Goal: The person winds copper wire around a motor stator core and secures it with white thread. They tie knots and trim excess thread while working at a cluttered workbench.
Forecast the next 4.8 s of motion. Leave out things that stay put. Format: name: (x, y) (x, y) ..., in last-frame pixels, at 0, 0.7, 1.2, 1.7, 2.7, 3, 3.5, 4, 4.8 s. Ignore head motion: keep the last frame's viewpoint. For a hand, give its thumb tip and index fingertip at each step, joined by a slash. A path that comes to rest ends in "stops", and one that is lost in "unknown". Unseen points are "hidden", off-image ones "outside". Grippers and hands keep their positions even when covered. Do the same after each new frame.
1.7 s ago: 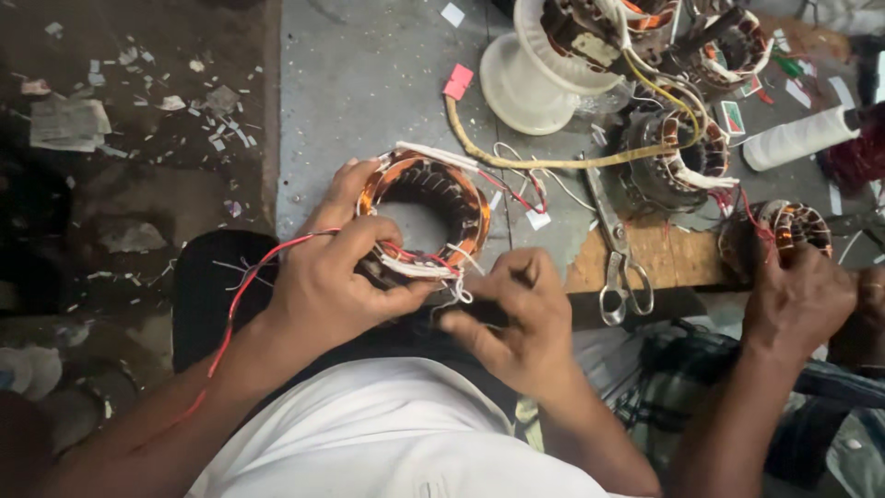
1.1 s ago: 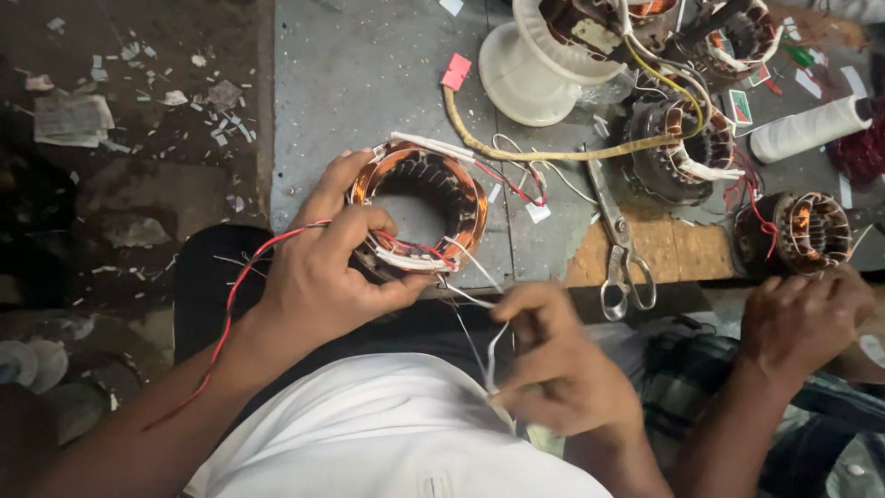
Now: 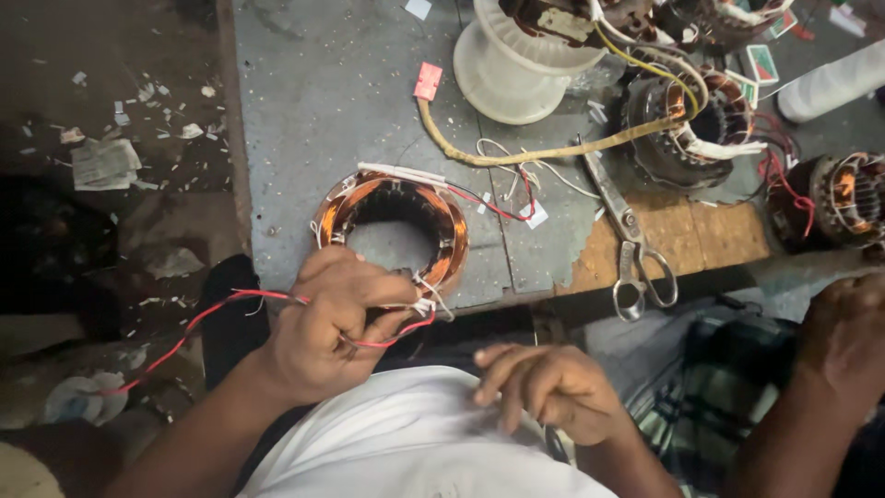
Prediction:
copper-wound stator with red leads: (390, 242) (393, 233) (395, 227) (411, 230) (416, 234) (408, 232) (412, 235) (412, 235) (461, 263)
white lacing thread: (440, 304) (446, 352) (471, 366) (483, 352) (475, 314) (448, 312) (485, 365) (488, 346) (491, 403)
left hand: (408, 306)/(367, 309) (415, 303)/(374, 312) (411, 306)/(404, 308) (416, 313)/(399, 324) (422, 302)/(377, 293) (402, 299)/(343, 286) (410, 313)/(377, 275) (401, 311)/(375, 258) (438, 342)/(422, 337)
right hand: (849, 301)/(844, 310) (829, 296)/(823, 305) (783, 276)/(784, 268) (540, 393)/(517, 392) (582, 353)/(555, 372) (554, 354)/(530, 367) (842, 243)/(833, 242) (854, 235)/(855, 226) (516, 330)/(484, 300)

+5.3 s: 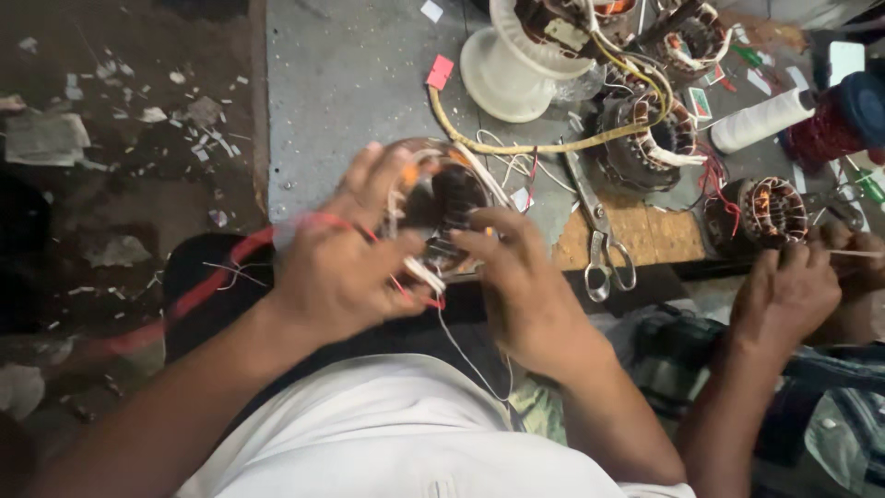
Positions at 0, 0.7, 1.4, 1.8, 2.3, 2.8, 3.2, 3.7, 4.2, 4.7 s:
copper-wound stator with red leads: (440, 214) (415, 195) (344, 215) (364, 203) (423, 194) (407, 207) (355, 210) (339, 197) (352, 204) (371, 212)
white lacing thread: (470, 362) (477, 332) (453, 285) (440, 326) (467, 327) (471, 284) (485, 266) (439, 260) (408, 342) (431, 344)
left hand: (422, 288)/(411, 242) (414, 270)/(437, 236) (321, 276)/(346, 264) (351, 276)/(381, 261) (424, 283)/(452, 251) (396, 292)/(432, 259) (350, 294)/(380, 259) (319, 255)/(329, 227) (342, 266)/(348, 245) (347, 242)/(356, 222)
right hand: (492, 294)/(467, 250) (470, 289)/(457, 275) (488, 322)/(496, 316) (605, 363)/(599, 365) (505, 331)/(489, 323) (565, 336)/(532, 361) (565, 316)/(528, 340) (505, 300)/(478, 322) (684, 386)/(674, 388) (527, 357)/(534, 344)

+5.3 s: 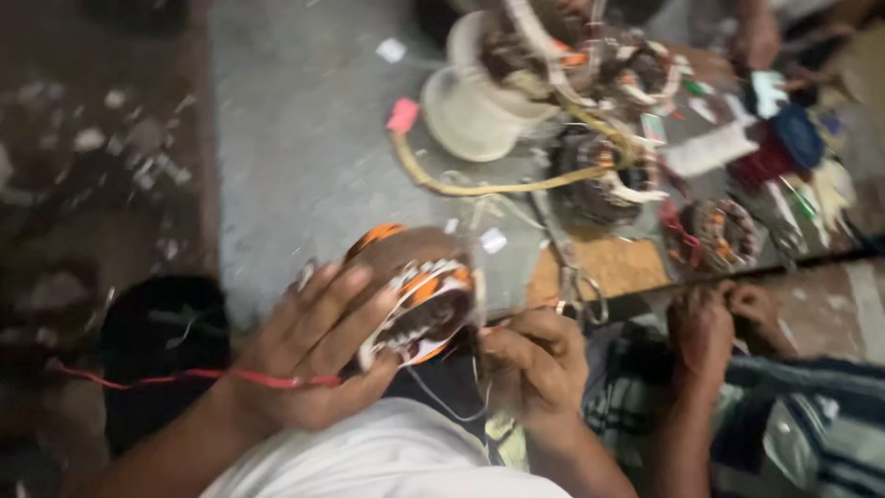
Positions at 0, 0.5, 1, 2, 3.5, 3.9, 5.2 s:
copper-wound stator with red leads: (412, 293) (412, 293) (373, 258) (362, 268) (378, 253) (420, 288) (400, 286)
white lacing thread: (449, 408) (433, 415) (424, 390) (441, 356) (445, 393) (462, 391) (469, 364)
left hand: (382, 369)/(386, 360) (391, 366)/(386, 362) (387, 325)/(356, 296) (373, 347)/(398, 316) (382, 328)/(350, 275) (402, 354)/(391, 340) (389, 354)/(386, 333)
right hand: (492, 336)/(491, 335) (463, 342)/(456, 316) (469, 324)/(448, 311) (531, 351)/(523, 347) (709, 236)/(704, 224) (764, 235)/(710, 206) (637, 236)/(632, 225)

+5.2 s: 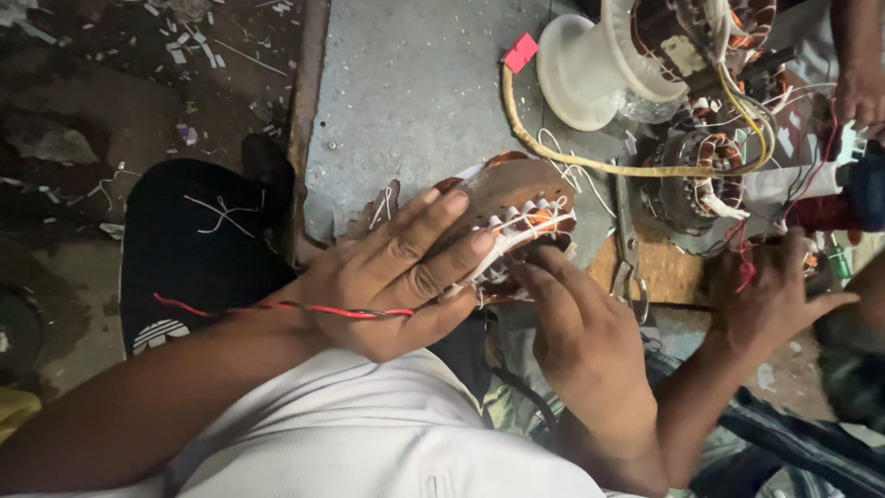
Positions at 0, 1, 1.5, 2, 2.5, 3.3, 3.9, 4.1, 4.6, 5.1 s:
copper-wound stator with red leads: (505, 228) (506, 225) (484, 201) (482, 198) (456, 176) (481, 184) (478, 186) (469, 189) (467, 189) (474, 203)
white lacing thread: (487, 325) (487, 330) (473, 329) (526, 296) (435, 290) (447, 298) (528, 286) (525, 291) (460, 309) (527, 332)
left hand: (466, 295)/(472, 272) (470, 294)/(469, 274) (478, 274)/(459, 228) (478, 257)/(442, 216) (468, 258)/(478, 243) (476, 273)/(499, 255) (473, 276)/(496, 255) (466, 275)/(490, 259) (474, 261)/(446, 228) (438, 262)/(434, 224)
right hand: (715, 261)/(715, 248) (511, 289)/(519, 262) (527, 299)/(535, 296) (519, 386)/(532, 392) (480, 347)/(467, 344) (470, 360)/(450, 344) (627, 367)/(573, 380) (621, 372)/(572, 381) (523, 378)/(480, 380) (796, 328)/(754, 308)

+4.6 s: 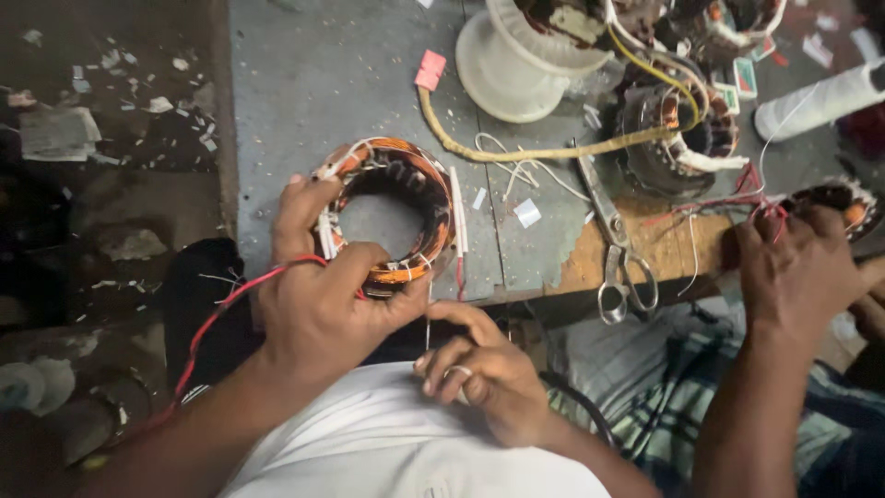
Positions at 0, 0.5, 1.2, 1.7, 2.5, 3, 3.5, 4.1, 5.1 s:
copper-wound stator with red leads: (387, 212) (391, 223) (387, 217) (386, 228) (389, 231) (385, 240) (439, 275) (426, 268) (382, 235)
white lacing thread: (429, 321) (567, 322) (610, 355) (459, 324) (421, 315) (499, 324) (461, 339) (446, 348) (410, 301)
left hand: (419, 274)/(374, 253) (376, 286)/(354, 254) (376, 276)/(351, 245) (377, 293)/(348, 256) (382, 296)/(348, 259) (378, 304)/(348, 263) (417, 335)/(422, 292) (418, 339)/(423, 286) (385, 306)/(386, 287)
right hand: (499, 377)/(470, 386) outside/(829, 233) (764, 261)/(778, 242) (468, 274)/(469, 262) (460, 270)/(483, 241) (604, 324)/(621, 285) (498, 316)/(481, 308) (474, 349)/(439, 307) (452, 324)/(444, 315)

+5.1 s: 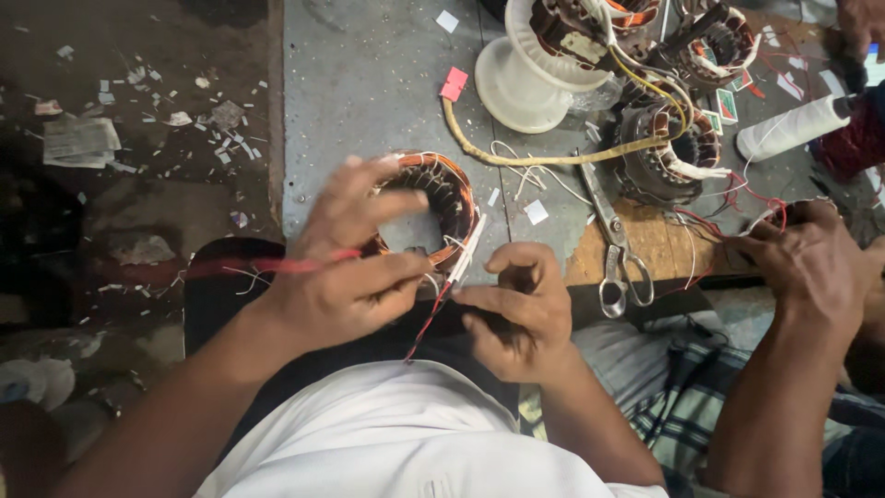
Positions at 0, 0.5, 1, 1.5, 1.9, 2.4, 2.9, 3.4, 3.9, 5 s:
copper-wound stator with red leads: (415, 217) (424, 216) (438, 207) (387, 193) (407, 216) (401, 217) (396, 219) stops
white lacing thread: (433, 284) (471, 280) (495, 278) (471, 316) (464, 296) (469, 273) (494, 239) (472, 258) (451, 289) (442, 280)
left hand: (414, 282)/(418, 262) (423, 284)/(456, 262) (441, 262)/(465, 243) (393, 263)/(421, 247) (400, 286)/(429, 266) (399, 285)/(420, 269) (400, 289)/(418, 269) (397, 290)/(419, 268) (397, 290)/(421, 269) (415, 287)/(417, 274)
right hand: (469, 307)/(465, 293) (456, 292)/(478, 276) (492, 254)/(500, 244) (524, 343)/(530, 331) (454, 307)/(458, 299) (482, 318)/(505, 310) (418, 294)/(513, 233) (461, 290)/(485, 269) (479, 301)/(512, 292) (502, 319)/(501, 340)

